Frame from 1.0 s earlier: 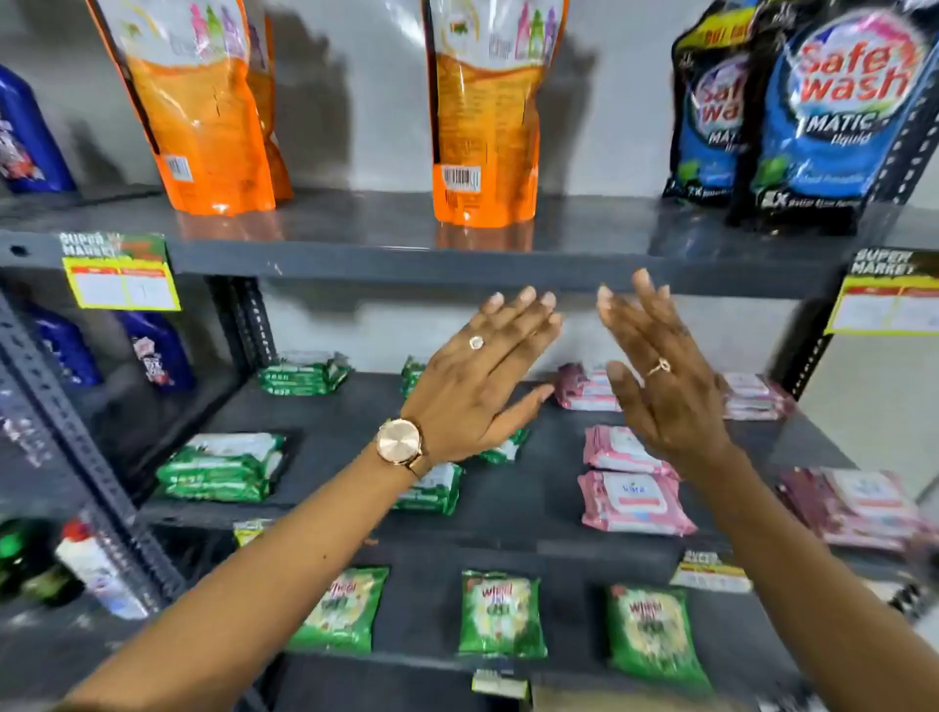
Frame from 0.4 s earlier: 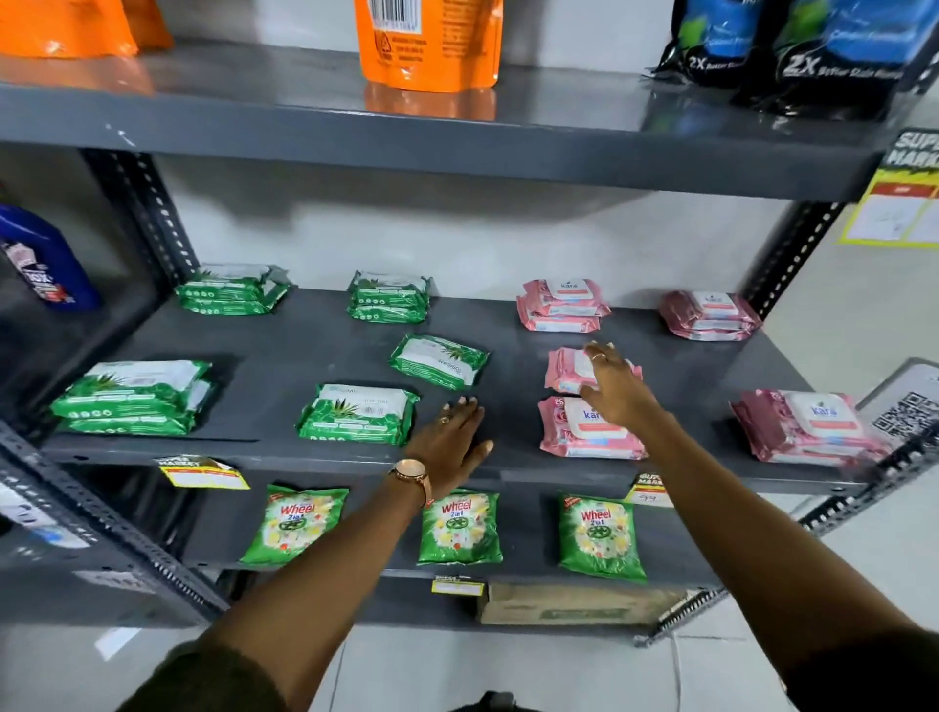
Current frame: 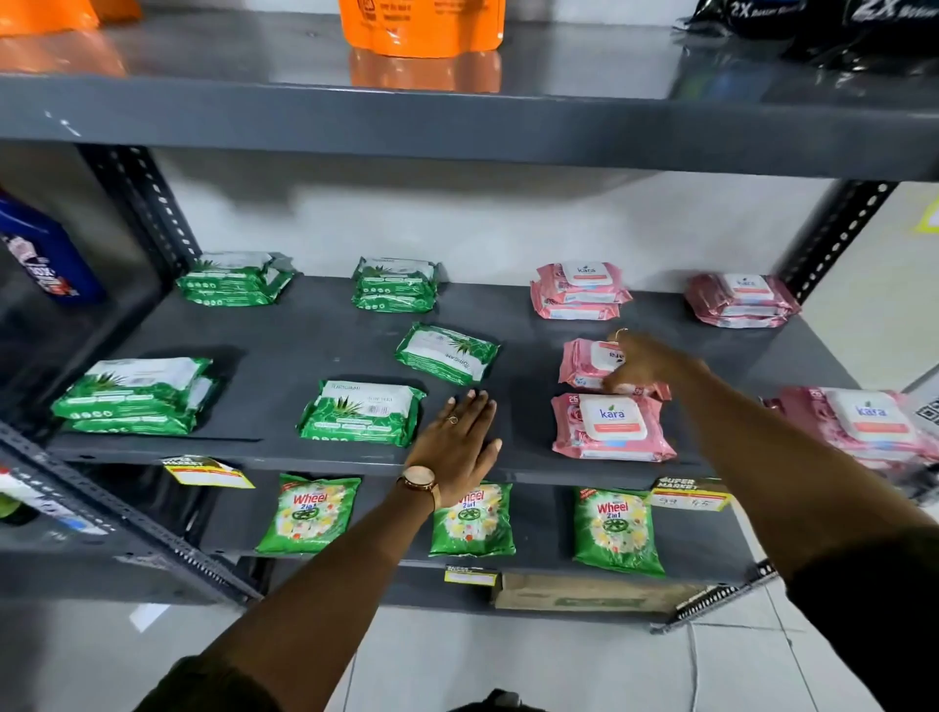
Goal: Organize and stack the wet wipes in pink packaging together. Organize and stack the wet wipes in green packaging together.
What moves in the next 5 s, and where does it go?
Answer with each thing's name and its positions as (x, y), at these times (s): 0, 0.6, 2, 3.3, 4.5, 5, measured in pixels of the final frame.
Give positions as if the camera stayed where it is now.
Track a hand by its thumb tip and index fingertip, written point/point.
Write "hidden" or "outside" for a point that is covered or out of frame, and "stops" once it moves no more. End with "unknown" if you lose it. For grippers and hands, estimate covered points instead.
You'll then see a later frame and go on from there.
pink Kara wet wipes pack: (610, 367) (610, 392) (609, 410) (617, 405) stops
green wet wipes pack: (448, 354) (448, 354) (448, 354) (454, 353) (354, 404) (372, 387)
left hand: (499, 439)/(490, 396) (497, 439)/(488, 396) (496, 438)/(489, 397) (419, 375)/(456, 323) (387, 377)/(329, 364) (365, 414)/(385, 341)
right hand: (604, 389)/(611, 347) (615, 424)/(600, 370) (617, 437)/(615, 373) (461, 435)/(490, 404) (459, 445)/(490, 402) (460, 447)/(489, 403)

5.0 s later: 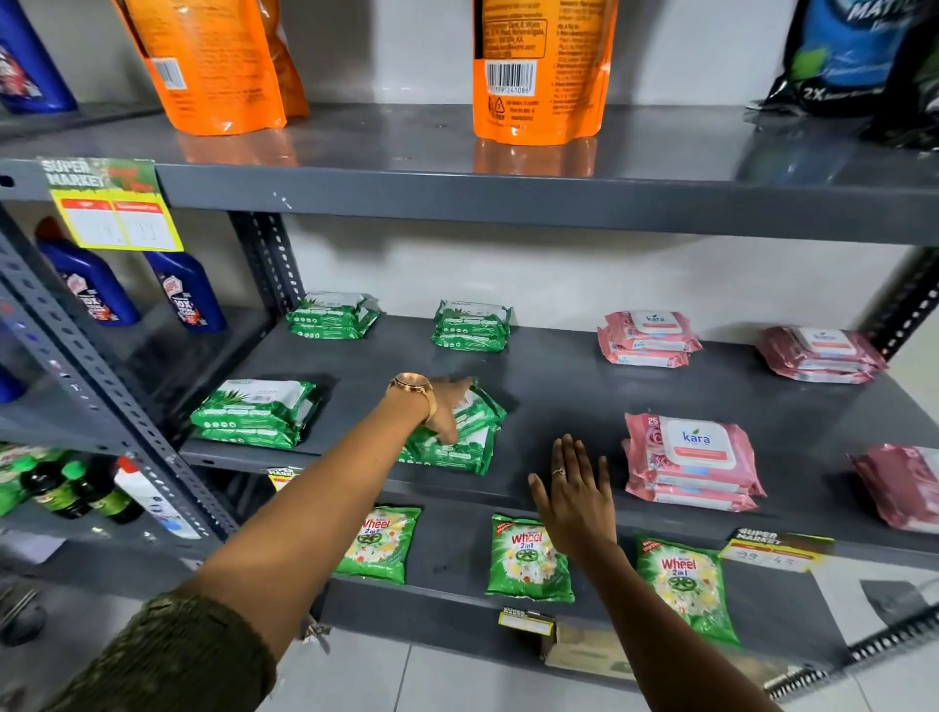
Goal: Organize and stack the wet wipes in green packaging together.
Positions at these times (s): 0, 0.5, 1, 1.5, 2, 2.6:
green wet wipes pack: (459, 415) (450, 419) (451, 427) stops
left hand: (450, 441)/(468, 376) (448, 462)/(464, 387) (435, 465)/(472, 398) (468, 418)/(458, 385) (458, 417)/(446, 383) (462, 410)/(448, 377)
right hand: (540, 477)/(562, 440) (535, 475)/(562, 439) (537, 477)/(561, 439) (610, 421)/(633, 392) (659, 435)/(683, 404) (667, 428)/(686, 399)

